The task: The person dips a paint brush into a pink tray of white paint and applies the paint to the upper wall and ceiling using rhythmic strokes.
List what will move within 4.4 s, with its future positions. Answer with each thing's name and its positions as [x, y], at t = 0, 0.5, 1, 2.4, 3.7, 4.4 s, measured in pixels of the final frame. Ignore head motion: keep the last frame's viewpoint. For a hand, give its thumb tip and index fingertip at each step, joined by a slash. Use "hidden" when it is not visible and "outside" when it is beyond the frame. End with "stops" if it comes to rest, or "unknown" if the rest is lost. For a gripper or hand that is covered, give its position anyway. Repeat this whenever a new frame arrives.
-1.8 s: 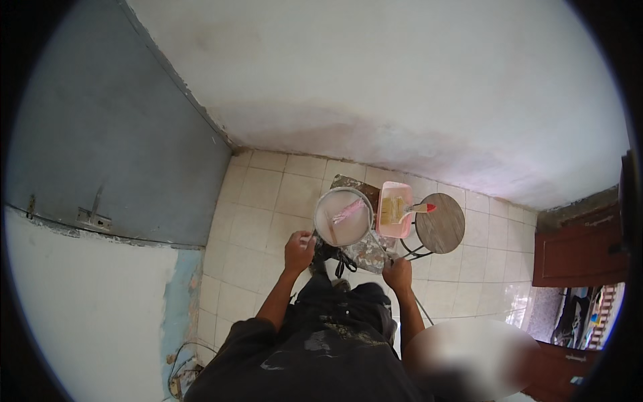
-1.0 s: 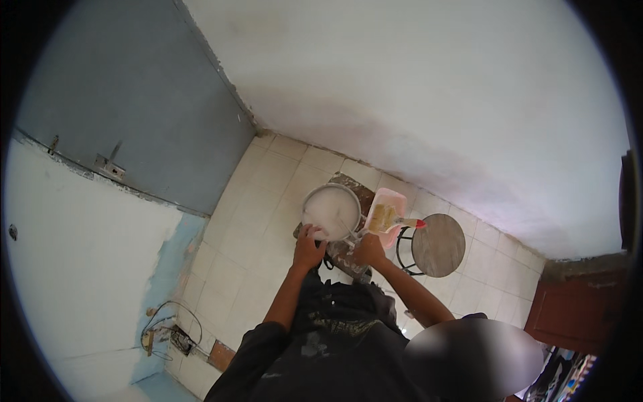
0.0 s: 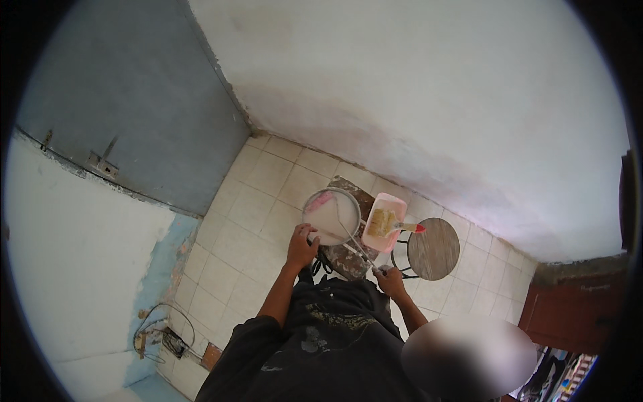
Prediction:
pink plastic paint tray: [384, 222] [384, 222] [384, 222] [387, 222] [283, 218] [221, 259]
wide paint brush with red-tipped handle: [394, 225] [394, 225] [394, 225] [394, 225] [309, 234] [236, 275]
left hand: [319, 239]/[315, 231] [323, 238]/[320, 231] [324, 240]/[320, 231] [329, 246]/[316, 228] [288, 245]/[293, 221] [238, 271]/[245, 247]
right hand: [372, 272]/[378, 275] [371, 267]/[373, 276] [373, 270]/[377, 279] [396, 242]/[393, 243] [314, 237]/[326, 236] [236, 288]/[240, 282]

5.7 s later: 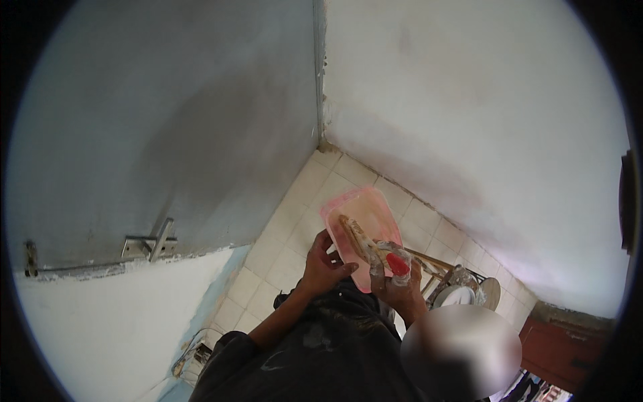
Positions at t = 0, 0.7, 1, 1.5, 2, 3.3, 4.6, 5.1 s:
pink plastic paint tray: [363, 236] [380, 154] [371, 142] [360, 130] [363, 131] [358, 145] [375, 146] [392, 150]
wide paint brush with red-tipped handle: [372, 250] [427, 148] [418, 134] [412, 130] [413, 131] [398, 148] [414, 151] [436, 150]
left hand: [356, 263]/[337, 228] [371, 172]/[359, 150] [358, 157]/[351, 138] [345, 142]/[340, 127] [346, 142]/[343, 128] [340, 149]/[339, 142] [356, 148]/[359, 142] [376, 150]/[376, 145]
right hand: [375, 261]/[377, 250] [452, 141]/[447, 144] [443, 137]/[431, 133] [433, 137]/[421, 129] [434, 136]/[429, 130] [414, 142]/[401, 138] [429, 154]/[420, 147] [451, 154]/[443, 147]

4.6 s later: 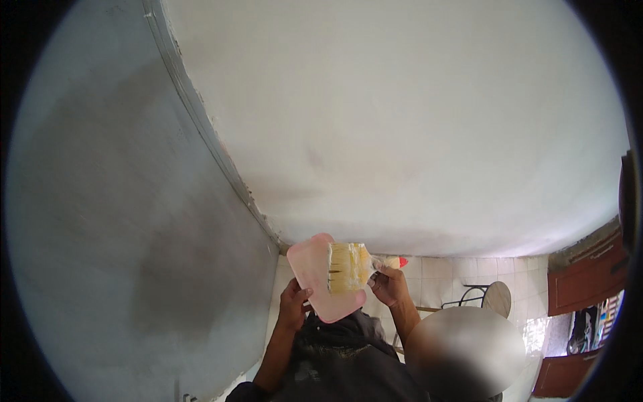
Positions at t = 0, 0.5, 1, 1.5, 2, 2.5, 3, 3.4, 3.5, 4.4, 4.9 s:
pink plastic paint tray: [325, 277] [343, 273] [366, 263] [336, 278] [341, 277] [354, 273] [353, 274] [351, 275] [352, 275] [353, 270] [349, 273]
wide paint brush with red-tipped handle: [364, 265] [384, 257] [494, 158] [434, 178] [517, 104] [473, 135] [447, 166] [495, 125] [535, 108] [497, 102] [419, 217]
left hand: [309, 290]/[309, 277] [327, 284]/[326, 272] [350, 272]/[348, 263] [319, 290]/[319, 279] [326, 289]/[325, 278] [343, 287]/[339, 273] [340, 288]/[337, 274] [338, 288]/[336, 274] [340, 288]/[337, 273] [339, 285]/[338, 269] [336, 285]/[332, 274]
right hand: [379, 263]/[368, 256] [401, 255]/[391, 248] [496, 171]/[505, 158] [436, 190]/[439, 181] [515, 124]/[526, 112] [477, 158]/[478, 143] [446, 187]/[446, 171] [499, 149]/[501, 134] [533, 128]/[540, 111] [492, 124]/[499, 109] [422, 228]/[421, 214]

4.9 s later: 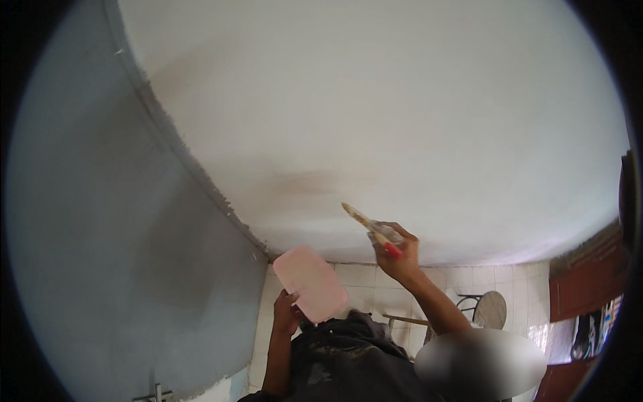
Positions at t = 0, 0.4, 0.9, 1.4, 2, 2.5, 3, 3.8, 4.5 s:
pink plastic paint tray: [310, 283] [301, 275] [293, 278] [281, 277] [274, 260] [272, 268] [272, 271] [249, 287] [252, 284]
wide paint brush with red-tipped handle: [371, 228] [346, 259] [288, 268] [307, 256] [304, 241] [318, 241] [315, 240] [280, 210] [279, 208]
left hand: [295, 294]/[296, 284] [289, 288]/[284, 275] [280, 293]/[274, 273] [268, 290]/[266, 275] [259, 274]/[259, 260] [257, 281]/[259, 269] [254, 282]/[260, 271] [235, 300]/[240, 290] [239, 297]/[243, 287]
right hand: [375, 240]/[372, 226] [357, 252]/[357, 245] [286, 269]/[294, 271] [317, 251]/[317, 248] [314, 234]/[312, 229] [325, 237]/[326, 232] [327, 235]/[316, 229] [286, 222]/[276, 211] [286, 220]/[277, 211]

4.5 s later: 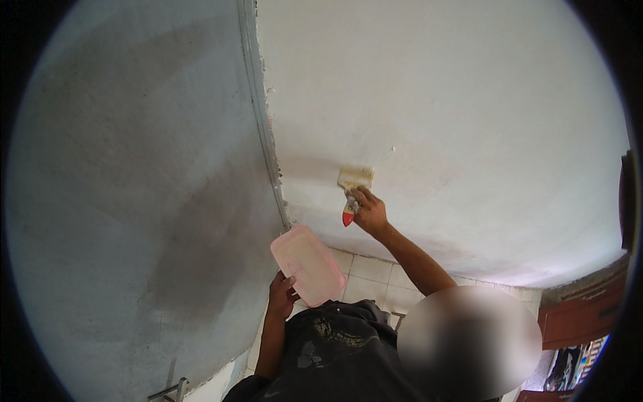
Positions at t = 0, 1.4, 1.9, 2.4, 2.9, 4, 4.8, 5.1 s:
pink plastic paint tray: [307, 265] [308, 268] [311, 265] [322, 265] [331, 268] [405, 271] [439, 247] [422, 266]
wide paint brush with red-tipped handle: [353, 191] [431, 111] [401, 191] [421, 191] [477, 164] [475, 215] [481, 246] [475, 252]
left hand: [294, 278]/[293, 267] [292, 280]/[293, 267] [295, 278]/[297, 264] [306, 275]/[308, 262] [317, 276]/[318, 265] [395, 276]/[389, 272] [434, 275]/[428, 274] [422, 282]/[417, 280]
right hand: [356, 204]/[351, 194] [425, 137]/[426, 123] [405, 202]/[404, 192] [420, 209]/[422, 197] [471, 186]/[475, 172] [473, 225]/[478, 218] [485, 269]/[487, 266] [484, 281]/[485, 279]

